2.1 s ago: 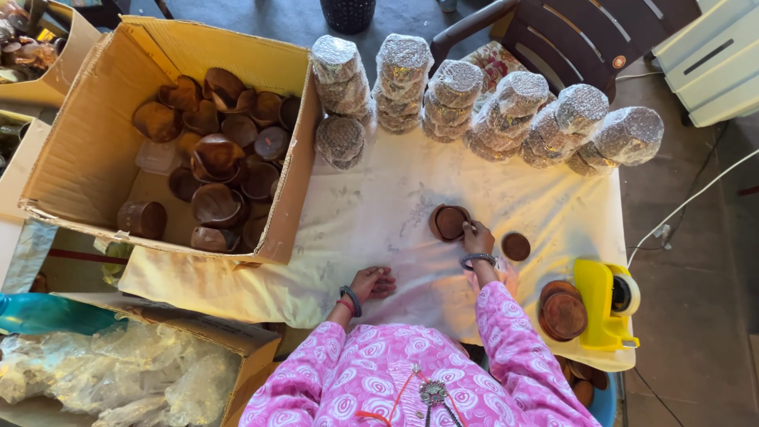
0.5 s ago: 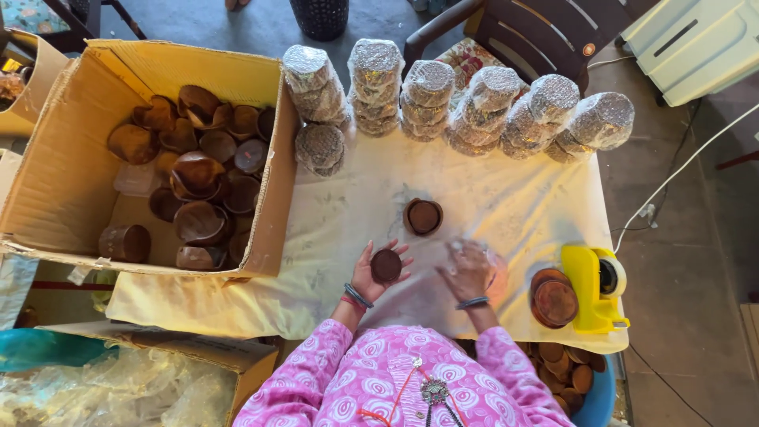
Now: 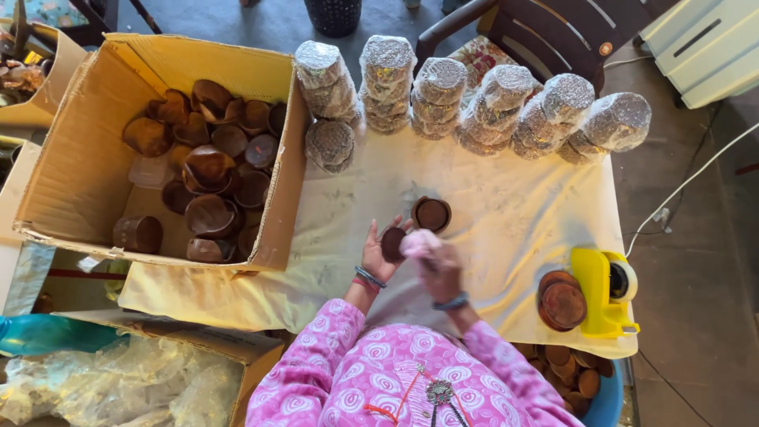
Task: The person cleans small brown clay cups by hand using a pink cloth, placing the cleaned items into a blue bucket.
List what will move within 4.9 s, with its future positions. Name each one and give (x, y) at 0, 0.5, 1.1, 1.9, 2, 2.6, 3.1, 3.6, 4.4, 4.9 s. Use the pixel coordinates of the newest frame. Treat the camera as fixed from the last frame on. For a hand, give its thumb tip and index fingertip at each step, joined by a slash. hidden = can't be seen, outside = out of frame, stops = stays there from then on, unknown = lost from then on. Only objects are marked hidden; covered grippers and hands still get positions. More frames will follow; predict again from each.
small brown clay cup: (394, 244) (390, 233) (394, 240) (400, 249) (411, 249) (438, 218) (431, 223) stops
pink cloth: (419, 246) (388, 242) (386, 243) (410, 228) (425, 240) (478, 277) (482, 279) (439, 271) (518, 256) (514, 263)
left hand: (374, 221)/(403, 217) (371, 222)/(393, 210) (396, 233)/(402, 222) (390, 230)/(409, 228) (403, 233)/(415, 239) (449, 238)/(446, 195) (386, 251)/(385, 248) (399, 310)/(400, 321) (223, 339)/(208, 341) unknown
right hand: (417, 258)/(420, 250) (391, 255)/(391, 244) (391, 252)/(392, 236) (412, 237)/(416, 220) (430, 247)/(433, 232) (480, 282)/(486, 269) (484, 283)/(489, 272) (445, 286)/(443, 268) (479, 273)/(497, 253) (482, 278)/(498, 265)

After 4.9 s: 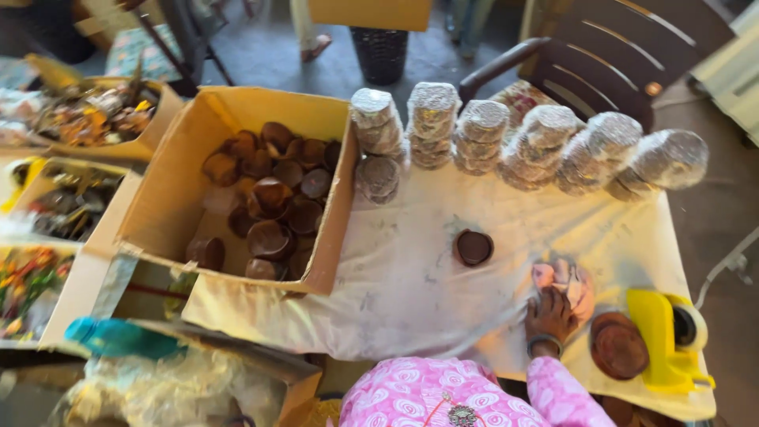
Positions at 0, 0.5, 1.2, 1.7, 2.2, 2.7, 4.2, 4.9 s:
sheet of bubble wrap: hidden hidden (203, 380) (346, 261) (415, 284) (423, 278) (445, 283) (439, 278)
right hand: (530, 300)/(547, 286) (535, 299)/(550, 286) (536, 296)/(550, 284) (474, 281)/(480, 271) (445, 279)/(440, 269) (453, 280)/(439, 276) (478, 272)/(459, 263) (469, 281)/(477, 270)

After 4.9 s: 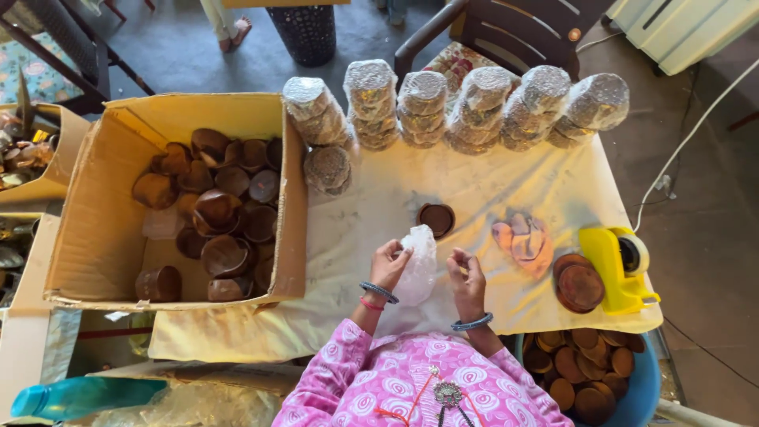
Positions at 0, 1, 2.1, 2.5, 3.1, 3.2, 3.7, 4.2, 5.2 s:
sheet of bubble wrap: (416, 263) (401, 252) (435, 276) (437, 261) (402, 239) (405, 241) (406, 248) (394, 259) (402, 265)
left hand: (413, 248)/(410, 252) (396, 241)/(400, 246) (425, 270)/(419, 271) (404, 256)/(402, 258) (390, 242)/(395, 232) (393, 244)/(400, 237) (349, 245)/(349, 241) (450, 276)/(432, 249) (411, 266)/(411, 254)
right hand: (447, 262)/(453, 249) (458, 263)/(457, 242) (458, 250)/(457, 246) (484, 240)/(481, 237) (424, 243)/(416, 245) (422, 246)/(417, 249) (463, 233)/(462, 237) (450, 244)/(445, 244) (433, 265)/(432, 251)

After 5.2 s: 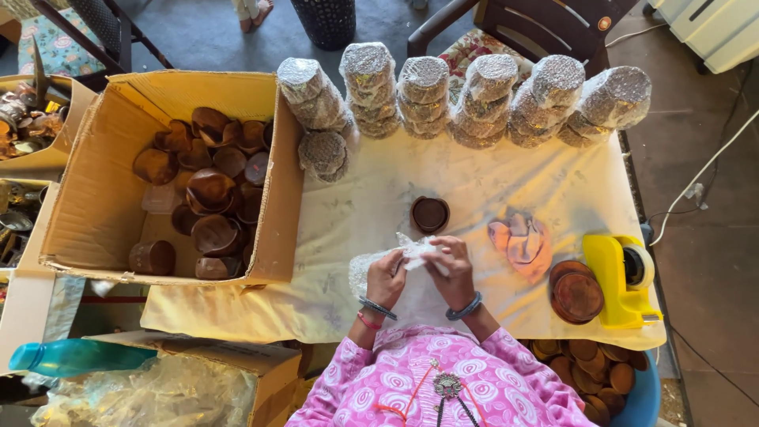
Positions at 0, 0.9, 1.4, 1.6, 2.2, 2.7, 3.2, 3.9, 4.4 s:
sheet of bubble wrap: (394, 261) (400, 263) (420, 275) (420, 272) (418, 268) (423, 268) (432, 263) (412, 263) (441, 254)
left hand: (404, 263)/(405, 250) (411, 271)/(417, 261) (404, 262)/(408, 264) (399, 258)/(401, 259) (391, 249)/(393, 253) (395, 246)/(396, 252) (409, 257)/(411, 253) (425, 251)/(415, 256) (410, 262)/(401, 253)
right hand: (424, 263)/(424, 249) (427, 267)/(425, 251) (437, 257)/(436, 262) (439, 254)/(439, 261) (442, 253)/(447, 264) (452, 247)/(450, 256) (456, 250)/(453, 258) (431, 252)/(431, 249) (475, 220)/(473, 224)

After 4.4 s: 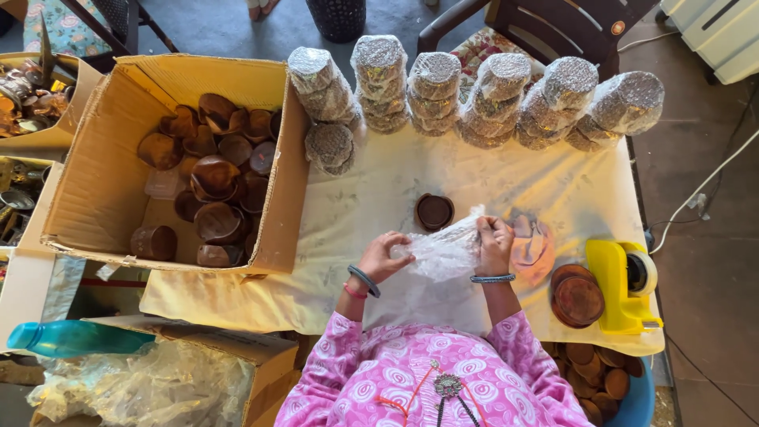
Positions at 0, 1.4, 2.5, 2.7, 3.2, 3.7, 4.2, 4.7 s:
sheet of bubble wrap: (445, 250) (424, 264) (432, 248) (432, 244) (389, 220) (407, 268) (407, 264) (424, 243)
left hand: (413, 256)/(405, 247) (410, 242)/(412, 243) (388, 227)/(398, 235) (383, 222)/(392, 231) (386, 226)/(397, 225) (380, 240)/(374, 206) (412, 261)/(430, 231) (413, 233)/(414, 225)
right hand: (481, 218)/(479, 221) (440, 246)/(441, 246) (478, 233)/(479, 230) (482, 231)/(487, 229) (411, 260)/(416, 238) (450, 244)/(444, 242) (443, 246)/(438, 239) (450, 227)/(448, 221)

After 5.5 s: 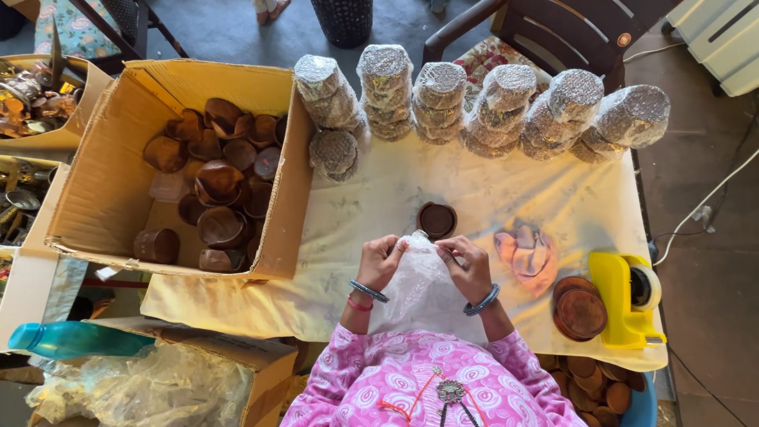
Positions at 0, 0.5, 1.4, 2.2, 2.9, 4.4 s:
sheet of bubble wrap: (419, 279) (418, 260) (425, 240) (421, 263) (448, 227) (446, 225)
left hand: (406, 241)/(400, 250) (402, 231)/(403, 245) (394, 226)/(400, 218) (396, 236)/(401, 237) (416, 236)/(424, 205) (408, 237)/(418, 204)
right hand: (442, 249)/(440, 244) (449, 244)/(444, 246) (463, 250)/(463, 247) (449, 284)/(446, 278) (477, 228)/(476, 232) (483, 225)/(494, 214)

